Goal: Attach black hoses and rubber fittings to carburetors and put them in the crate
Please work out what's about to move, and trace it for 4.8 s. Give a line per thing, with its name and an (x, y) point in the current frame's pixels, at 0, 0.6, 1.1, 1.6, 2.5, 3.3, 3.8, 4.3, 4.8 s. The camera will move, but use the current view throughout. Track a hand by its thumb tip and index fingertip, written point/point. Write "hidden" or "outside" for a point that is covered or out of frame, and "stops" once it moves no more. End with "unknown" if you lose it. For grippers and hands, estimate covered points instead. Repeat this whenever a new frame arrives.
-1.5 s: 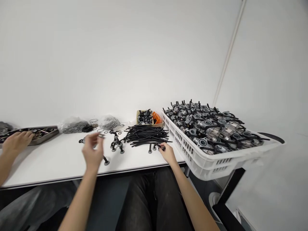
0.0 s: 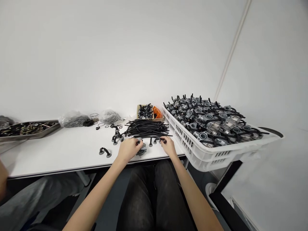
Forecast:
silver metal carburetor: (141, 148) (143, 145) (142, 144) (146, 142) stops
black rubber elbow fitting with metal cap: (163, 140) (170, 135) (149, 132) (152, 135) stops
left hand: (141, 140)/(137, 148) (148, 146)/(141, 134) (149, 148)/(144, 140) (151, 144)/(147, 138) stops
right hand: (160, 138)/(160, 137) (167, 135)/(166, 133) (147, 132)/(148, 131) (153, 134)/(154, 132) (154, 135)/(153, 132) (153, 135)/(150, 132) stops

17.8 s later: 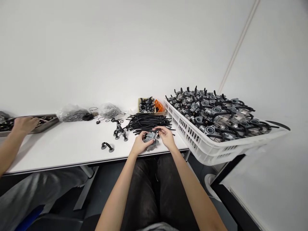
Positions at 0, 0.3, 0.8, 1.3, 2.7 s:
silver metal carburetor: (151, 138) (151, 138) (151, 138) (152, 139) (141, 134)
long black hose: hidden hidden hidden (156, 119) (183, 131)
left hand: (154, 140)/(150, 134) (154, 140)/(150, 134) (154, 140)/(150, 134) (155, 144)/(152, 134) (147, 134)/(139, 132)
right hand: (157, 130)/(155, 128) (157, 130)/(156, 129) (157, 131)/(156, 129) (162, 118)/(160, 116) (165, 125)/(166, 129)

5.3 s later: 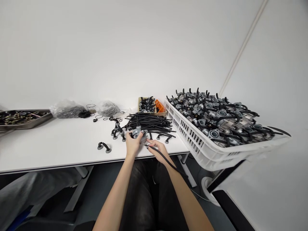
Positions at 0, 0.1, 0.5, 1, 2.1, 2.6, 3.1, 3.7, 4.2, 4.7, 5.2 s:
long black hose: (166, 159) (166, 160) (165, 160) (167, 158) (165, 159) (165, 159) (165, 162) (163, 159) (158, 154) (156, 154) (154, 154)

